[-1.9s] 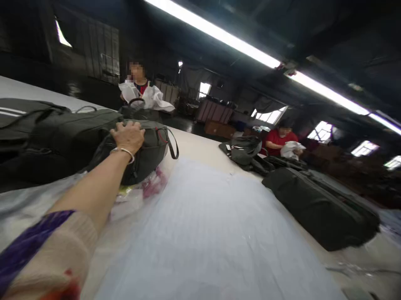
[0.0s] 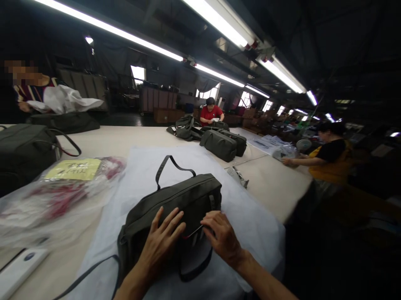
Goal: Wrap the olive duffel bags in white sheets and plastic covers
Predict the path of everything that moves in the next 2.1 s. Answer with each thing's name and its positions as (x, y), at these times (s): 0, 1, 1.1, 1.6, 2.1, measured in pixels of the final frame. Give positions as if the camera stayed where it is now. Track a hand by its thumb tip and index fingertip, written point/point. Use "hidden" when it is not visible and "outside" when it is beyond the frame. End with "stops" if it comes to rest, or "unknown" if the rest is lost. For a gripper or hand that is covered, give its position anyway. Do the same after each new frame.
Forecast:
olive duffel bag: (172, 225) (168, 223) (170, 222) (178, 213) (179, 204)
left hand: (175, 232)/(187, 227) (197, 216)/(200, 214) (197, 217)/(201, 214) (186, 189)/(187, 184) (168, 172)/(169, 172)
right hand: (205, 229)/(201, 225) (188, 233)/(190, 229) (187, 234)/(190, 230) (196, 219)/(192, 234) (196, 163)/(193, 160)

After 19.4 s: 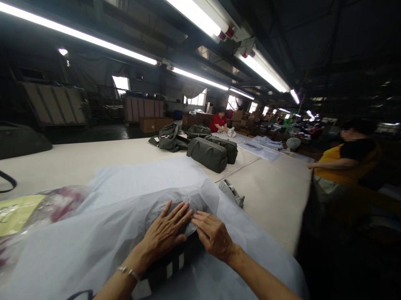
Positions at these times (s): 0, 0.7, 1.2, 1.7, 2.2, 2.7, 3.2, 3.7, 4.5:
olive duffel bag: (157, 254) (157, 258) (158, 260) (162, 252) (162, 256) (163, 262) (162, 260) (162, 257) (167, 266)
white wrapping sheet: (144, 221) (143, 225) (144, 226) (150, 216) (164, 274) outside outside outside outside
left hand: (186, 238)/(193, 212) (184, 237)/(193, 213) (185, 234)/(193, 212) (185, 231)/(194, 212) (187, 232)/(194, 212) (190, 233)/(194, 212) (189, 233)/(194, 212) (189, 227)/(194, 207) (188, 231)/(195, 211)
right hand: (199, 230)/(190, 220) (217, 205)/(219, 192) (231, 206)/(227, 212) (232, 194)/(236, 198) outside outside outside outside outside

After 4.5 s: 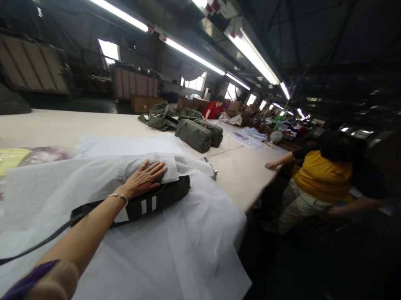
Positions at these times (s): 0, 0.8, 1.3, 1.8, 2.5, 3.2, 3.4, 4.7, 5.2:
olive duffel bag: (138, 204) (121, 204) (116, 195) (116, 195) (116, 195) (116, 195) (122, 186) (148, 177) (150, 177)
white wrapping sheet: (147, 229) (136, 186) (130, 184) (124, 187) (102, 185) (121, 181) (123, 177) (150, 168) (155, 170)
left hand: (157, 180)/(164, 166) (152, 177)/(163, 168) (108, 184)/(121, 178) outside outside (77, 165)/(64, 146) (99, 154)/(100, 156) (156, 147)/(155, 150) (158, 145)/(154, 150)
right hand: (202, 251)/(194, 254) (159, 148)/(165, 152) (159, 147)/(161, 149) (160, 151)/(160, 150) (163, 150)/(163, 150) (161, 149)/(161, 150) (161, 149)/(160, 150) (159, 146)/(161, 147) (203, 169)/(203, 170)

